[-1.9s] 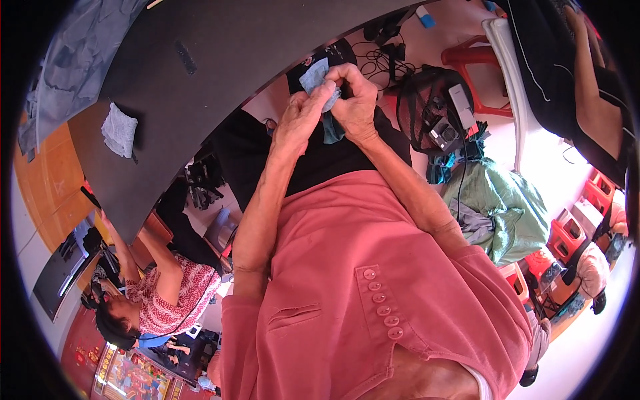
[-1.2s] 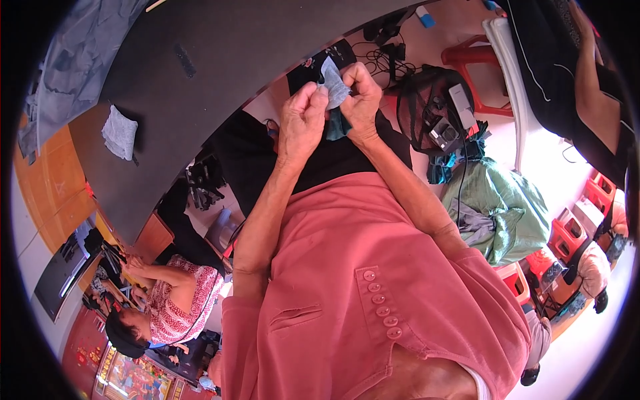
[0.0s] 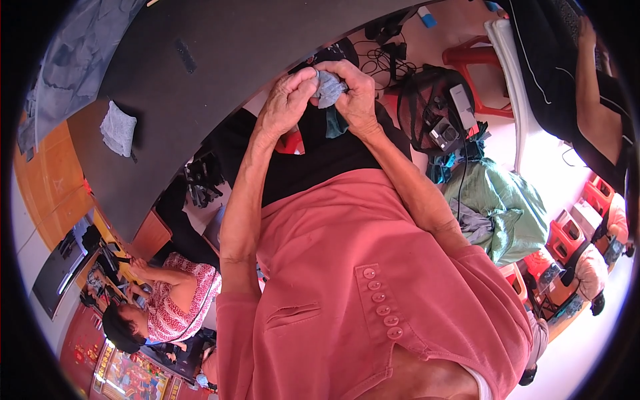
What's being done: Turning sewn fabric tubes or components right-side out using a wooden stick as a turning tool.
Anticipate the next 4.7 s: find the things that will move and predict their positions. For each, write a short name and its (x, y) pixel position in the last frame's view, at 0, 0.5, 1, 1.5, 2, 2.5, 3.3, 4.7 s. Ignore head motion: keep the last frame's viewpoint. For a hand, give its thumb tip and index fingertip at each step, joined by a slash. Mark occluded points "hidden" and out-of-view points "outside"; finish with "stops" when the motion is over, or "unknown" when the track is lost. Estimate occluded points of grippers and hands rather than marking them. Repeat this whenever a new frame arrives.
dark green velvet fabric tube: (330, 94) (329, 89) (331, 101) (325, 115) (332, 110) (312, 111) (332, 83) (307, 119)
left hand: (316, 82)/(318, 80) (322, 103)/(320, 84) (317, 102)/(320, 89) (314, 106)/(320, 93) (316, 108)/(323, 100) (314, 116)/(321, 105) (308, 129)/(315, 130) (297, 126)/(291, 96)
right hand: (325, 83)/(324, 68) (330, 87)/(331, 72) (326, 102)/(330, 92) (327, 111)/(323, 110) (337, 108)/(337, 94) (354, 97)/(327, 80) (394, 69)/(367, 59) (340, 95)/(306, 86)

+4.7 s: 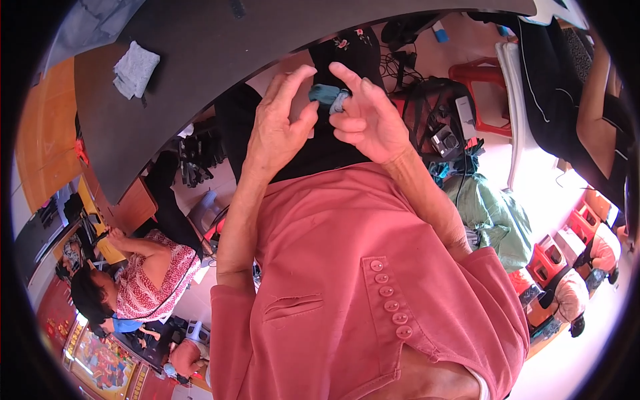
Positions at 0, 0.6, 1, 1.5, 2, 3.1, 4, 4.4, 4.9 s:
dark green velvet fabric tube: (329, 97) (314, 107) (313, 117) (309, 129) (312, 125) (271, 111) (248, 11) (302, 4) (215, 38)
left hand: (317, 102)/(318, 71) (301, 112)/(299, 96) (298, 122)/(295, 111) (292, 133)/(294, 118) (295, 134)/(295, 118) (232, 151)/(261, 129) (166, 84)/(178, 70) (195, 123)/(218, 88) outside
right hand: (366, 78)/(331, 67) (333, 101)/(314, 83) (324, 114)/(311, 98) (318, 133)/(303, 117) (326, 162)/(304, 142) (294, 151)/(263, 69) outside outside outside

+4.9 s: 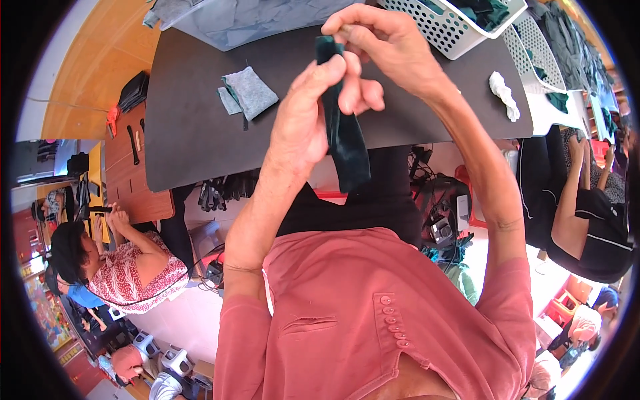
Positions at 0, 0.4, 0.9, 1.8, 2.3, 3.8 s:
dark green velvet fabric tube: (343, 120) (340, 104) (319, 77) (335, 69) (342, 72) (348, 103)
wooden turning stick: (361, 43) (355, 40) (405, 68) (399, 111) (383, 116) hidden
left hand: (322, 55)/(357, 71) (317, 46)/(358, 54) (275, 24)/(318, 24) (302, 32)/(343, 32) (316, 33)/(354, 32) (343, 85)/(344, 106)
right hand: (350, 34)/(338, 30) (376, 52)/(374, 43) (371, 82)/(374, 78) (396, 97)/(379, 98) (390, 116)/(381, 117) (377, 122)/(374, 96)

